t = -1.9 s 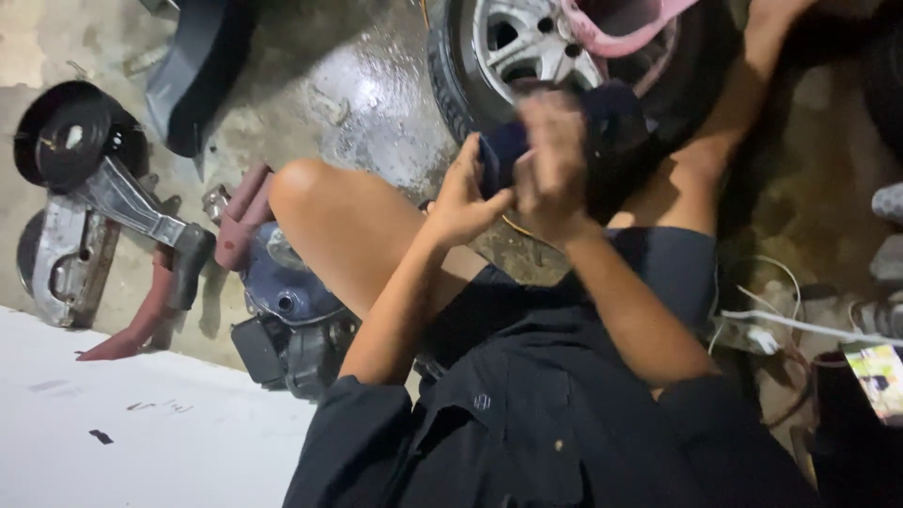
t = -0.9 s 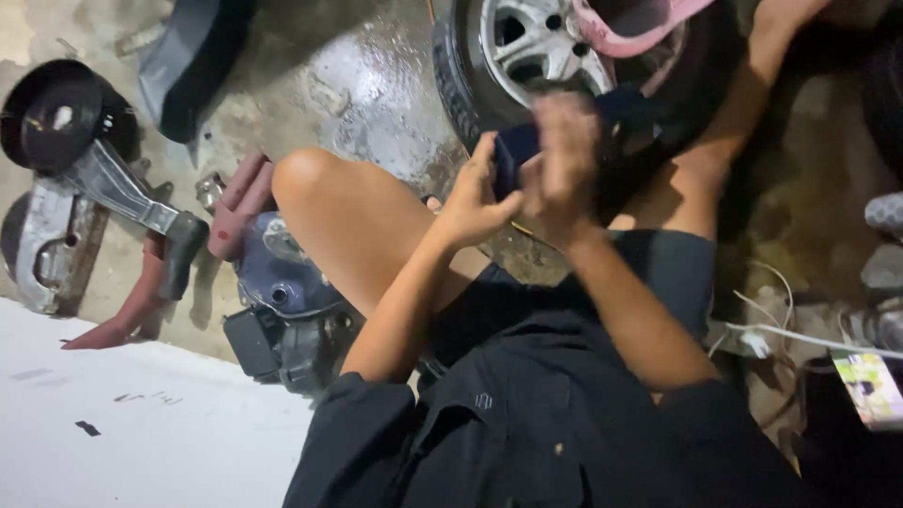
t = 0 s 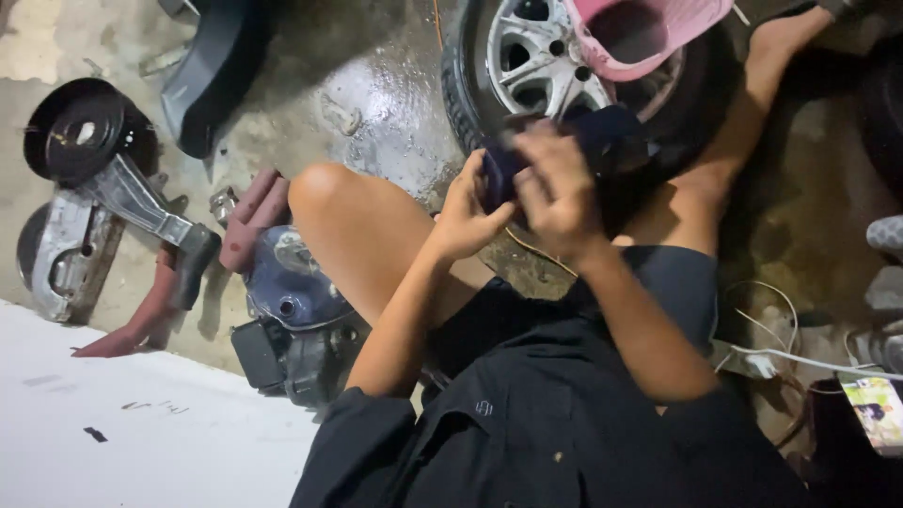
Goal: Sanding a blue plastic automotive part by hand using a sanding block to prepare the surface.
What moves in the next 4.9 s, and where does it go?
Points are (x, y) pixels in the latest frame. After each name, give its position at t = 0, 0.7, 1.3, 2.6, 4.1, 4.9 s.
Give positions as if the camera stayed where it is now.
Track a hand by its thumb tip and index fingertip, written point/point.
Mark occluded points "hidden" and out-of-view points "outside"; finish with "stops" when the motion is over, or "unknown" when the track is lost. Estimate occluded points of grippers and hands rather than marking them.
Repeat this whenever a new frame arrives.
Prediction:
long dark blue plastic part: (576, 135) (585, 129) (578, 129) (542, 143) (550, 138) (554, 143)
reddish-brown sandpaper pad: (536, 131) (623, 99) (620, 95) (583, 103) (591, 79) hidden
left hand: (508, 207)/(505, 156) (472, 197)/(456, 153) (477, 197)/(461, 163) (510, 177)/(485, 135) (524, 186)/(507, 146) (526, 188)/(515, 161)
right hand: (521, 177)/(513, 140) (599, 149)/(620, 99) (598, 144)/(609, 92) (568, 129)/(577, 91) (592, 100)/(581, 80) (589, 116)/(573, 99)

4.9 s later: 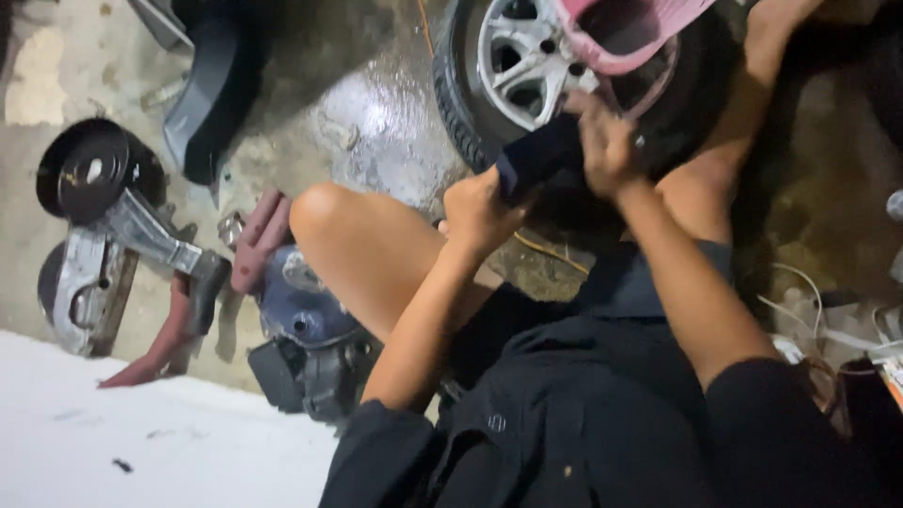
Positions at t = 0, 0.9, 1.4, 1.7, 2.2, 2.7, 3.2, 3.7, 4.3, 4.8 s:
long dark blue plastic part: (550, 150) (541, 152) (572, 123) (570, 131) (577, 127) (534, 155) (566, 138) (544, 150) (552, 146) (537, 154)
reddish-brown sandpaper pad: hidden hidden (518, 128) (505, 135) (525, 118) (545, 110) hidden hidden (583, 86) (545, 111)
left hand: (526, 196)/(512, 171) (527, 200)/(503, 183) (517, 206)/(497, 192) (515, 204)/(500, 193) (525, 201)/(500, 194) (523, 206)/(496, 193) (515, 213)/(497, 195) (525, 193)/(502, 177) (531, 193)/(499, 191) (526, 199)/(503, 188)
right hand: (584, 119)/(567, 104) (563, 132)/(542, 129) (526, 150)/(504, 141) (515, 157)/(491, 146) (531, 146)/(509, 131) (557, 126)/(538, 111) (531, 182)/(491, 176) (573, 104)/(558, 94) (596, 91)/(574, 85) (559, 117)/(532, 115)

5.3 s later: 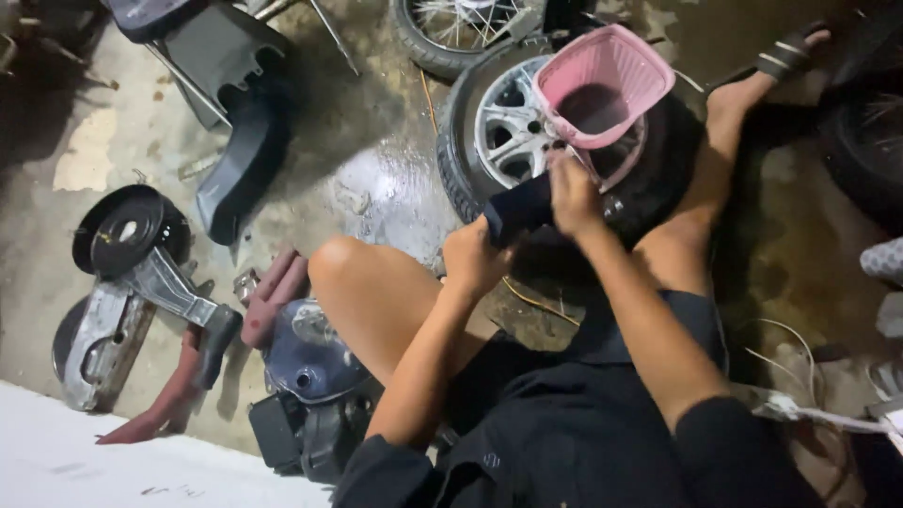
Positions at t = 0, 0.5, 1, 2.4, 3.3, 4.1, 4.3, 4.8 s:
long dark blue plastic part: (531, 203) (547, 178) (524, 200) (549, 188) (516, 205) (554, 178) (517, 203) (514, 205)
reddish-brown sandpaper pad: (513, 171) (498, 178) (533, 161) (501, 189) (518, 166) (513, 175) (518, 172) (505, 179)
left hand: (515, 248)/(494, 234) (511, 237)/(488, 231) (510, 241)/(497, 216) (507, 249)/(489, 239) stops
right hand: (557, 164)/(545, 163) (511, 195)/(490, 181) (540, 171)/(528, 160) (502, 222)/(482, 207) (526, 182)/(509, 180) (517, 202)/(505, 195) (534, 185)/(509, 172) (526, 188)/(497, 179)

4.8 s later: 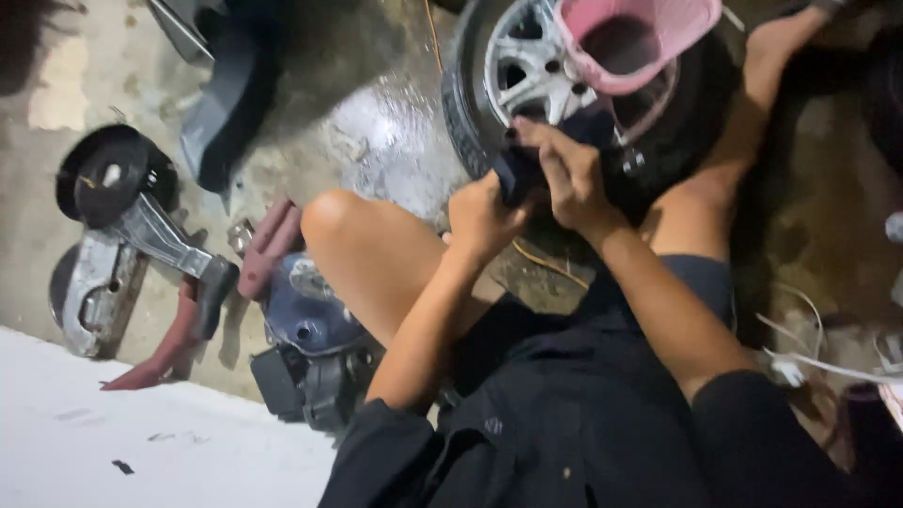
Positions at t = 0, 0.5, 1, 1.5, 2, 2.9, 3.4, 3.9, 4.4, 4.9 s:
long dark blue plastic part: (529, 164) (530, 163) (533, 155) (574, 131) (577, 135) (574, 136) (568, 133) stops
reddish-brown sandpaper pad: (522, 134) (522, 137) (534, 136) (535, 145) (523, 156) (506, 153) (503, 149) (493, 149) (511, 150) (506, 154)
right hand: (546, 146)/(513, 133) (551, 146)/(516, 132) (555, 138)/(520, 122) (550, 150)/(526, 144) (541, 162)/(506, 164) (521, 175)/(496, 171) (510, 166)/(491, 154) (506, 170)/(478, 165) (512, 179)/(485, 178) (516, 182)/(490, 173)

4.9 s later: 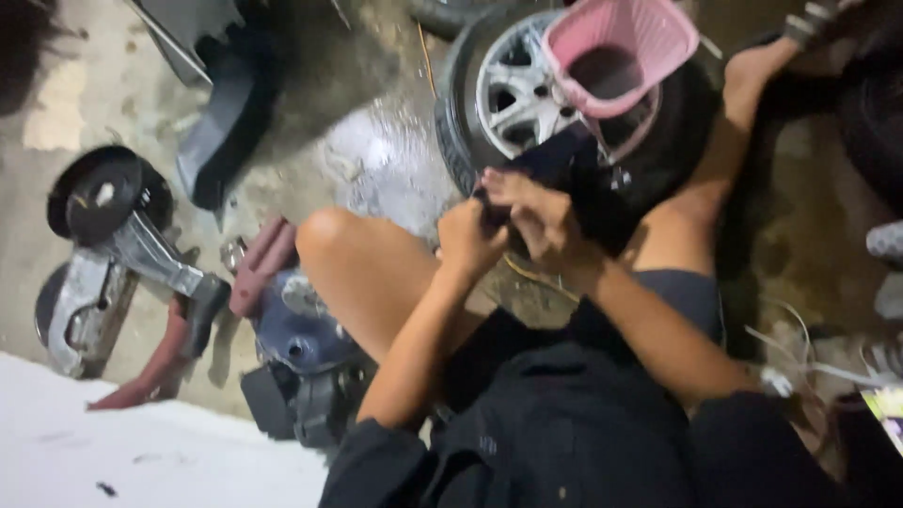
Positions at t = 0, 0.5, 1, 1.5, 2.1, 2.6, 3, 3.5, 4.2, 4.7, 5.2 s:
long dark blue plastic part: (550, 162) (547, 171) (549, 165) (548, 163) (545, 160) (545, 163) (527, 188) (566, 149) (563, 156) (509, 187) (527, 152)
reddish-brown sandpaper pad: (495, 181) (493, 194) (506, 181) (512, 182) (506, 185) (495, 183) (530, 160) (607, 164) (591, 160) (518, 170) (505, 167)
left hand: (507, 232)/(488, 220) (509, 236)/(490, 223) (507, 227)/(487, 213) (509, 229)/(488, 219) (506, 226)/(490, 206) (502, 227)/(487, 228) (519, 228)/(495, 224) (504, 207)/(486, 199) (506, 214)/(488, 214) (504, 240)/(479, 230) (503, 231)/(485, 218)
right hand: (505, 207)/(481, 198) (499, 220)/(477, 211) (531, 192)/(492, 182) (539, 182)/(495, 177) (512, 209)/(481, 201) (495, 206)/(470, 202) (537, 154)/(515, 157) (633, 179)/(602, 138) (604, 184)/(580, 136) (522, 211)/(504, 183) (511, 199)/(489, 179)

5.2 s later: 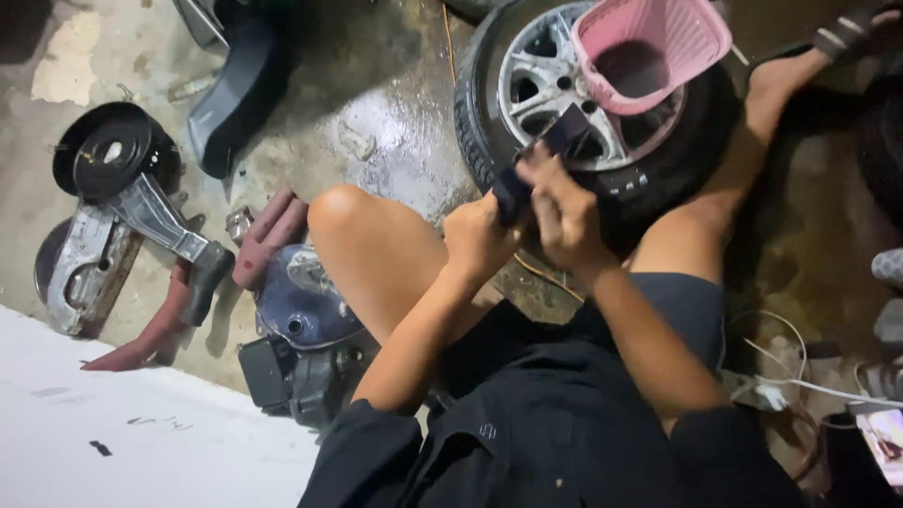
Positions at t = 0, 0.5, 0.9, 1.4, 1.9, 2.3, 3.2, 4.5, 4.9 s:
long dark blue plastic part: (553, 144) (552, 139) (558, 141) (560, 135) (553, 135) (559, 137) (555, 142) (535, 139) (539, 142)
reddish-brown sandpaper pad: (532, 157) (528, 156) (531, 150) (534, 145) (517, 153) (525, 148) (529, 156) (523, 165) (518, 173)
right hand: (536, 189)/(514, 168) (532, 186)/(506, 169) (541, 171)/(517, 154) (540, 172)/(520, 152) (522, 184)/(499, 167) (531, 174)/(507, 157) (535, 183)/(512, 161) (530, 196)/(509, 177) (527, 203)/(504, 183)

